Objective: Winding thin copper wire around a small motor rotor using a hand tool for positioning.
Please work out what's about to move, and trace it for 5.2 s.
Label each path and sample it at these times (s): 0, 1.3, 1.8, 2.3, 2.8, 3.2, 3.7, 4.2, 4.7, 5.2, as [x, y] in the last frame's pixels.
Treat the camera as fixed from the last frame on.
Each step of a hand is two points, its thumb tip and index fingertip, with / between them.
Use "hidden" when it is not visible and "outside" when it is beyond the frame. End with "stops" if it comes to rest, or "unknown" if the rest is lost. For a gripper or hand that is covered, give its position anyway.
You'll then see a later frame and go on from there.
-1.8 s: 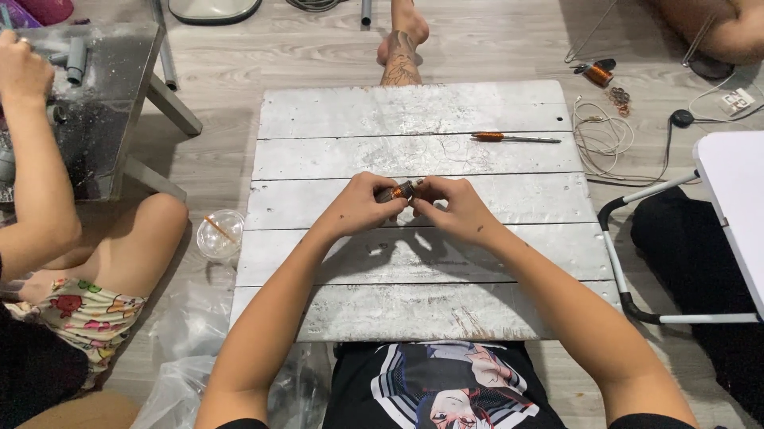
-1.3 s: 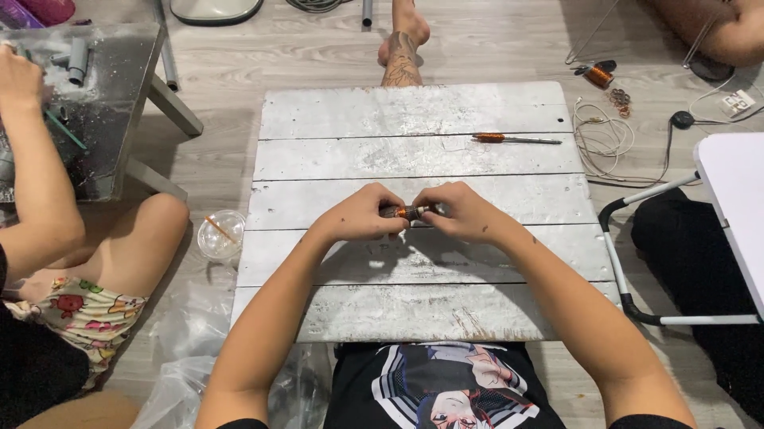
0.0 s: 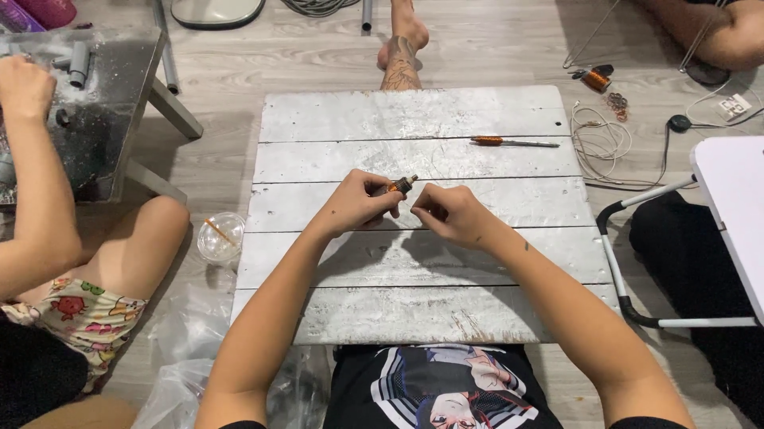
small dark motor rotor with copper winding: [395, 191] [399, 203] [397, 196] [398, 197] [392, 197] [351, 170] [317, 161] [319, 163] [307, 159] [338, 164]
left hand: [398, 201]/[395, 216] [405, 206]/[401, 218] [402, 197]/[402, 208] [400, 204]/[404, 210] [397, 196]/[398, 210] [347, 148]/[366, 157] [298, 136]/[322, 137] [302, 143]/[327, 142] [289, 138]/[314, 138] [332, 142]/[352, 149]
right hand: [416, 210]/[419, 209] [413, 217]/[410, 215] [416, 209]/[413, 203] [419, 212]/[418, 206] [420, 204]/[414, 197] [426, 187]/[420, 149] [423, 195]/[424, 142] [426, 182]/[440, 125] [431, 181]/[429, 137] [441, 171]/[448, 122]

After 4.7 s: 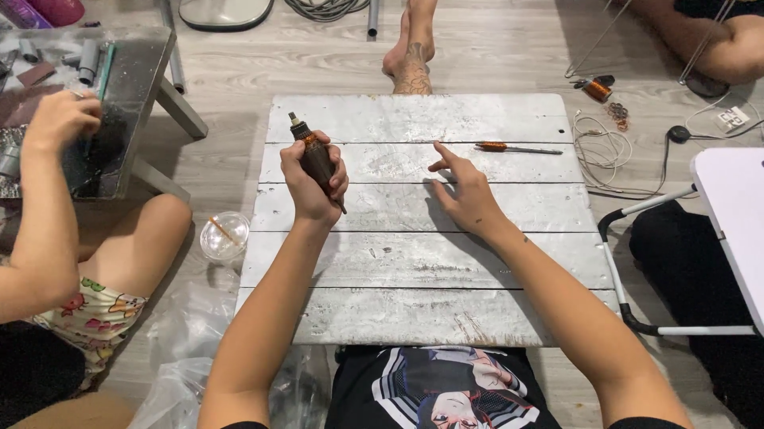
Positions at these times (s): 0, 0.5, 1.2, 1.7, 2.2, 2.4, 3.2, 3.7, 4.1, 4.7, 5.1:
small dark motor rotor with copper winding: [315, 160] [345, 165] [401, 196] [410, 225] [418, 242] [407, 222] [402, 199] [403, 209] [416, 234] [406, 202] [379, 176]
left hand: [298, 139]/[323, 139] [340, 144]/[360, 150] [414, 207]/[415, 189] [418, 239]/[414, 198] [424, 257]/[415, 220] [424, 237]/[408, 199] [409, 206]/[408, 212] [407, 218]/[406, 204] [420, 244]/[410, 216] [414, 213]/[406, 206] [389, 170]/[393, 183]
right hand: [436, 184]/[434, 141] [446, 175]/[455, 126] [422, 207]/[426, 204] [429, 216]/[424, 217] [428, 220]/[429, 219] [424, 219]/[424, 219] [422, 217]/[427, 218] [420, 218]/[422, 216] [423, 212]/[424, 211] [424, 219]/[425, 218] [456, 174]/[442, 155]

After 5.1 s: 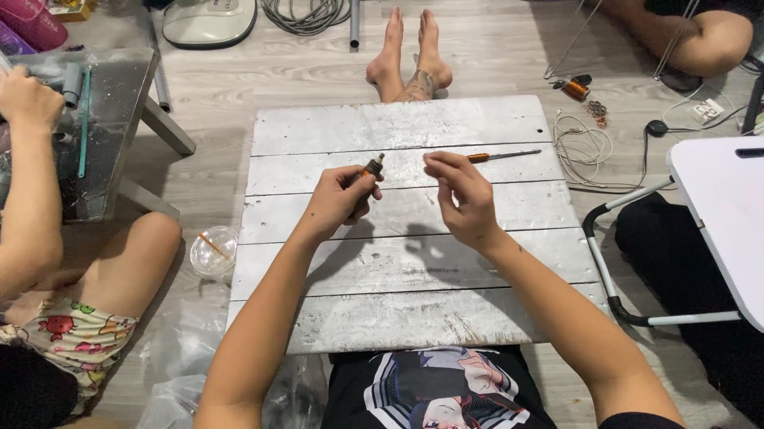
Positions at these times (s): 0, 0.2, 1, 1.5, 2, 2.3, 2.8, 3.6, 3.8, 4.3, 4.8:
small dark motor rotor with copper winding: [364, 182] [354, 178] [364, 185] [367, 187] [368, 187] [367, 187] [361, 180] [368, 186] [369, 187] [382, 199] [395, 203]
left hand: [373, 176]/[378, 188] [357, 164]/[369, 169] [368, 175]/[379, 179] [371, 177]/[381, 181] [372, 177]/[382, 181] [372, 176]/[380, 181] [365, 169]/[374, 174] [371, 176]/[384, 184] [375, 177]/[384, 183] [388, 193]/[397, 199] [399, 206]/[406, 214]
right hand: [437, 177]/[421, 159] [430, 177]/[428, 138] [410, 196]/[410, 170] [414, 187]/[410, 171] [419, 183]/[427, 171] [424, 179]/[418, 180] [428, 180]/[422, 188] [430, 176]/[419, 166] [432, 172]/[419, 162] [429, 179]/[419, 178] [437, 170]/[421, 176]

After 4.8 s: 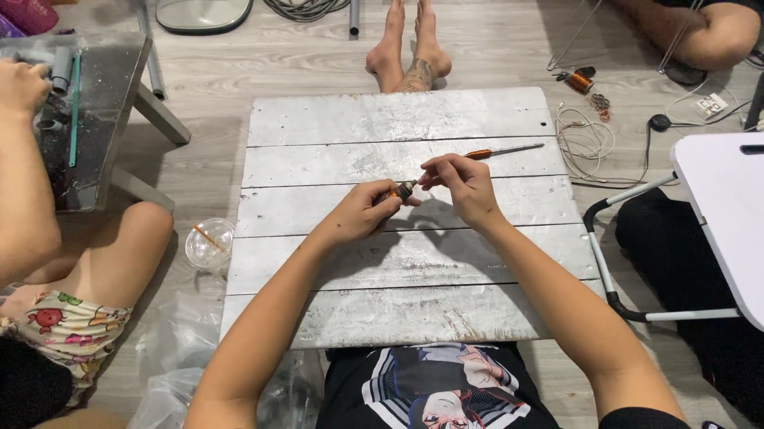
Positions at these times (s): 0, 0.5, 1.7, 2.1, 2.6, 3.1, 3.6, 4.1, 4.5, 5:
small dark motor rotor with copper winding: [395, 194] [394, 195] [383, 187] [382, 187] [384, 186] [383, 186] [377, 184] [369, 183] [371, 183] [317, 159]
left hand: [400, 197]/[407, 206] [401, 200]/[402, 206] [392, 183]/[393, 193] [393, 183]/[392, 193] [391, 183]/[391, 192] [391, 184]/[393, 192] [386, 175]/[389, 186] [378, 168]/[382, 178] [380, 169]/[384, 178] [320, 134]/[331, 143]
right hand: [440, 160]/[423, 167] [441, 154]/[433, 158] [464, 140]/[457, 140] [474, 139]/[466, 136] [466, 152]/[462, 132] [474, 158]/[449, 143] [474, 135]/[459, 154] [492, 129]/[487, 112] [498, 134]/[485, 115] [478, 183]/[467, 186]

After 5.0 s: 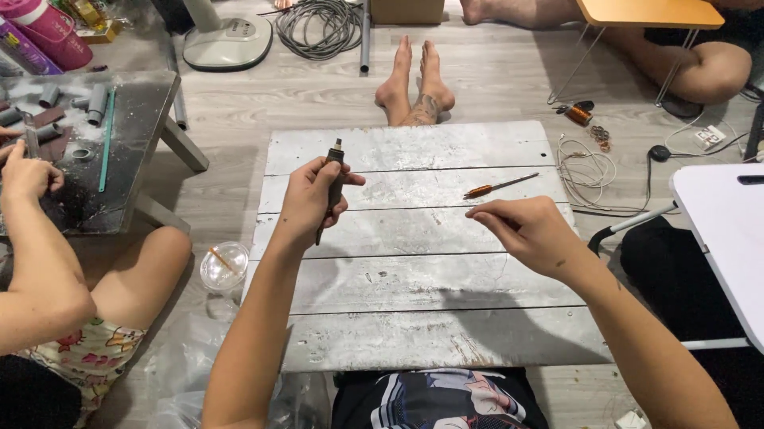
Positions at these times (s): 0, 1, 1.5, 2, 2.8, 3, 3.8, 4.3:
small dark motor rotor with copper winding: [331, 186] [395, 201] [397, 228] [407, 245] [402, 243] [409, 259] [391, 227] [402, 255]
left hand: [334, 163]/[344, 172] [407, 205]/[400, 214] [409, 245]/[403, 214] [411, 263]/[402, 230] [406, 263]/[397, 261] [413, 273]/[393, 273] [400, 243]/[392, 249] [408, 275]/[393, 276]
right hand: [481, 211]/[471, 213] [416, 218]/[414, 209] [422, 228]/[419, 225] [414, 233]/[413, 231] [413, 235]/[414, 233] [412, 232]/[415, 232] [410, 232]/[411, 233] [409, 244]/[412, 243]

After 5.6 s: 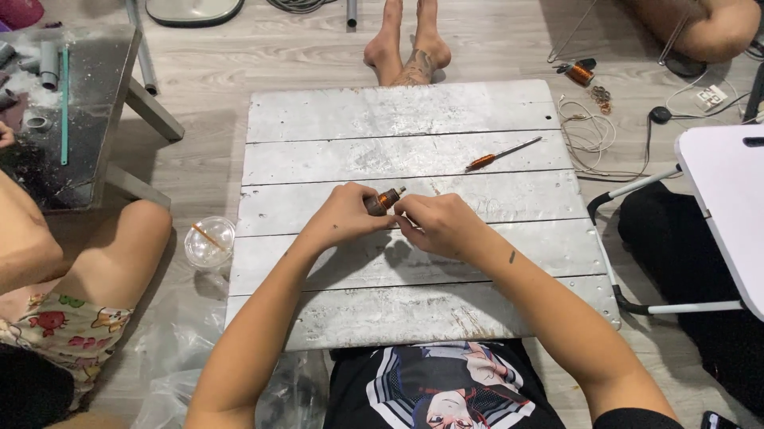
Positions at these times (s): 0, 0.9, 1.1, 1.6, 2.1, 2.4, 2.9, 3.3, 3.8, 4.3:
small dark motor rotor with copper winding: [381, 203] [346, 170] [343, 168] [320, 167] [338, 171] [353, 174] [353, 174] [376, 195] [393, 223] [384, 206]
left hand: [390, 222]/[375, 224] [360, 160]/[363, 180] [357, 157]/[360, 175] [322, 135]/[334, 154] [347, 144]/[355, 162] [375, 163]/[376, 182] [375, 168]/[372, 189] [397, 200]/[380, 186] [402, 240]/[389, 209] [401, 229]/[381, 203]
right hand: [400, 214]/[399, 214] [418, 180]/[398, 163] [419, 184]/[400, 169] [424, 172]/[417, 171] [416, 179]/[409, 181] [415, 183]/[409, 186] [419, 179]/[417, 141] [404, 202]/[402, 194] [405, 202]/[405, 199] [399, 213]/[398, 210]

